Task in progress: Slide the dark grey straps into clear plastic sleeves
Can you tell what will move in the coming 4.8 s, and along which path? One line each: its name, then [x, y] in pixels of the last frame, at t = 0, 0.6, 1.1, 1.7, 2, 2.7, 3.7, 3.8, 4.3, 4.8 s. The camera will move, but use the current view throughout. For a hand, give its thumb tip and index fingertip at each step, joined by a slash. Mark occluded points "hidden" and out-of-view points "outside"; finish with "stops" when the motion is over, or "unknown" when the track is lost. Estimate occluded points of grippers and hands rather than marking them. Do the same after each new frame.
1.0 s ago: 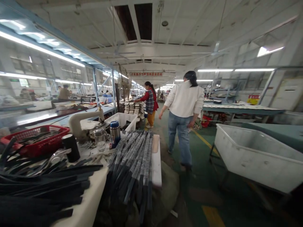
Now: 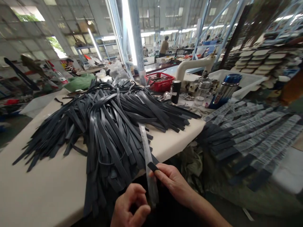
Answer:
dark grey strap: [153, 168] [185, 175] [188, 207] [195, 204] [204, 209] [209, 205] [185, 160] [179, 166] [211, 180] [201, 211]
clear plastic sleeve: [149, 161] [160, 161] [165, 159] [169, 166] [176, 173] [171, 169] [194, 188] [189, 188] [183, 168] [186, 171]
left hand: [150, 205]/[148, 192] [175, 190]/[174, 200] [183, 186]/[183, 190] [188, 192]/[189, 196] [208, 211]/[209, 212] [175, 177]/[168, 174] outside/[185, 223] [187, 211]/[186, 198] [188, 181]/[185, 188] [191, 179]/[190, 186]
right hand: [154, 170]/[151, 180] [184, 178]/[179, 186] [189, 209]/[192, 226] [196, 212]/[193, 222] unknown

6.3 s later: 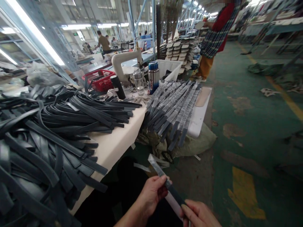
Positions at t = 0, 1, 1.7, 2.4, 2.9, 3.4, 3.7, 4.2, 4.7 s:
dark grey strap: [174, 193] [161, 182] [161, 178] [158, 189] [164, 189] [173, 194] [177, 205] [165, 188] [156, 186]
clear plastic sleeve: [157, 168] [149, 162] [155, 169] [152, 178] [155, 179] [173, 195] [174, 201] [163, 204] [171, 208]
left hand: [168, 177]/[172, 181] [153, 167]/[155, 168] [159, 172]/[162, 174] [149, 167]/[151, 168] [150, 167]/[155, 165] [156, 162]/[159, 162] [164, 175]/[169, 176] [161, 176]/[164, 169] [163, 183]/[166, 183]
right hand: [175, 196]/[176, 212] [161, 185]/[162, 195] [161, 178]/[160, 189] [164, 203]/[153, 196] [166, 187]/[161, 191] unknown

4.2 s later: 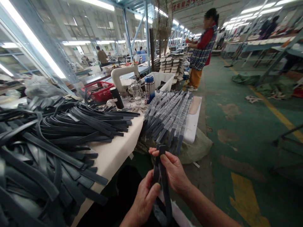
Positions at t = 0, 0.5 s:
dark grey strap: [166, 192] [157, 191]
clear plastic sleeve: [164, 208] [171, 212]
left hand: [161, 182]/[163, 175] [163, 189]/[166, 189]
right hand: [162, 153]/[155, 154] [147, 173]/[138, 176]

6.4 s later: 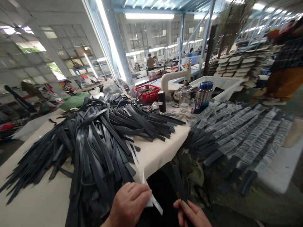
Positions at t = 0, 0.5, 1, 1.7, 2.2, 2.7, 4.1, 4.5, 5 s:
dark grey strap: [181, 189] [149, 165] [162, 168] [196, 206] [188, 226] [186, 226] outside outside [207, 225]
clear plastic sleeve: [143, 180] [141, 176] [154, 176] [156, 178] [157, 178] [157, 180] [207, 204] [198, 197] [185, 188]
left hand: [148, 197]/[153, 194] [149, 217]/[156, 212] [168, 213]/[172, 211] [172, 201]/[173, 207] [171, 193]/[173, 196] [169, 191]/[171, 193] outside [214, 221]/outside [196, 200]/[197, 205]
right hand: [180, 199]/[172, 207] [143, 175]/[147, 181] [155, 175]/[154, 182] [193, 213]/outside outside outside outside outside outside

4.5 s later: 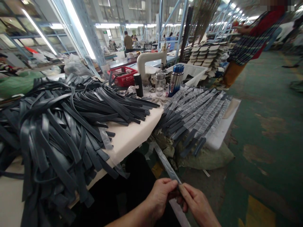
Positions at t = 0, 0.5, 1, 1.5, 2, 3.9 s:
dark grey strap: [178, 183] [170, 182] [169, 179] [168, 178] [167, 182] [181, 193]
clear plastic sleeve: [166, 164] [156, 160] [157, 162] [158, 162] [160, 169] [171, 211]
left hand: [175, 177]/[177, 184] [163, 167]/[165, 170] [164, 167]/[165, 171] [163, 167]/[164, 171] [163, 171]/[165, 176] [162, 193]/[170, 198]
right hand: [180, 188]/[180, 202] [172, 186]/[173, 198] [170, 181]/[172, 194] [169, 180]/[169, 192] [168, 184]/[168, 197] [220, 166]/[193, 159]

